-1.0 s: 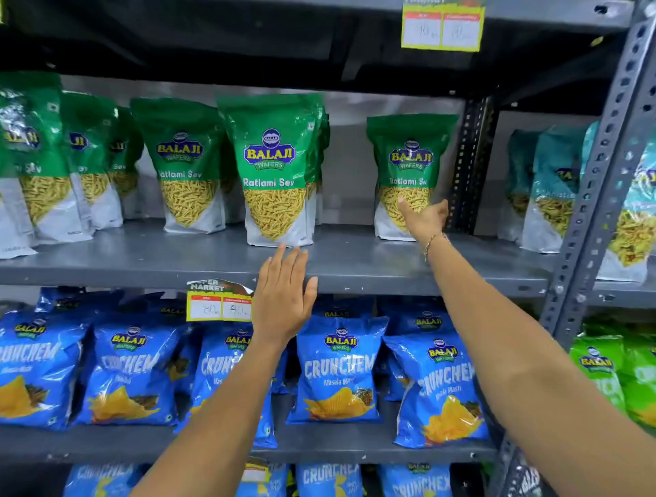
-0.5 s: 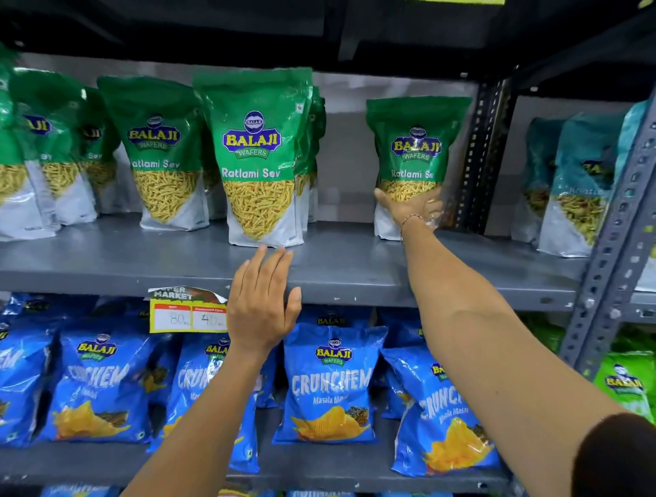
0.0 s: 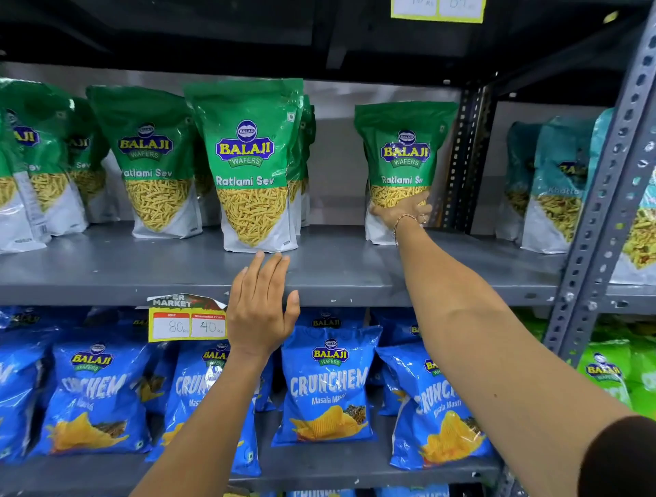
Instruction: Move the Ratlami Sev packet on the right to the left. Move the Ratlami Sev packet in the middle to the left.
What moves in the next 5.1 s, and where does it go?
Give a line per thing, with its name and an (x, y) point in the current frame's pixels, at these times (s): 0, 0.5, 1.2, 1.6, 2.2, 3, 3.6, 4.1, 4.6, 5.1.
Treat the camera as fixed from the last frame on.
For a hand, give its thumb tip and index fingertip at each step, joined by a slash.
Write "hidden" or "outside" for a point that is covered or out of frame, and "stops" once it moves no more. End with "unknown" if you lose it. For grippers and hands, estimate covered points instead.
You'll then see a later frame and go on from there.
green Balaji Ratlami Sev packet: (404, 172) (411, 172) (429, 172) (435, 173) (437, 175) (423, 177) stops
green Balaji Ratlami Sev packet: (252, 166) (252, 166) (252, 166) (252, 166) (252, 166) (252, 165) (252, 166) (251, 166) (244, 166) (237, 166)
left hand: (290, 282)/(278, 253) (290, 282)/(277, 256) (288, 284)/(276, 258) (290, 286)/(275, 262) (254, 268)/(245, 248) (106, 283)/(106, 262) (106, 282)/(104, 259) (105, 285)/(105, 261) (104, 287)/(105, 269) (15, 275)/(25, 257)
right hand: (368, 204)/(429, 195) (374, 213)/(438, 200) (385, 222)/(460, 204) (390, 225)/(469, 206) (386, 225)/(475, 209) (207, 209)/(292, 196) (211, 219)/(289, 198) (204, 228)/(289, 204) (192, 229)/(287, 204) (103, 219)/(102, 190)

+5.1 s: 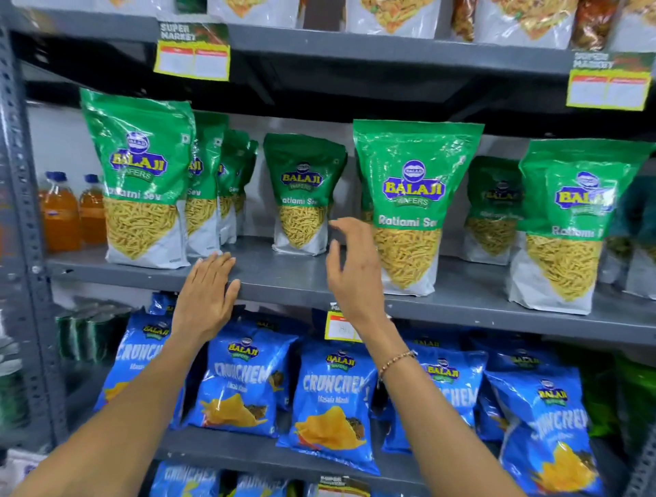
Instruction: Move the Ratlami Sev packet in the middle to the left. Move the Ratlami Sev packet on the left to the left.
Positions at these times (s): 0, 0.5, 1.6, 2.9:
green Balaji Ratlami Sev packet: (302, 194) (302, 194) (296, 192) (274, 193)
left hand: (239, 275)/(230, 262) (194, 273)/(194, 256) (194, 276)/(194, 253) (194, 280)/(193, 263)
right hand: (336, 241)/(337, 221) (262, 219)/(322, 205) (266, 229)/(320, 213) (229, 236)/(316, 219)

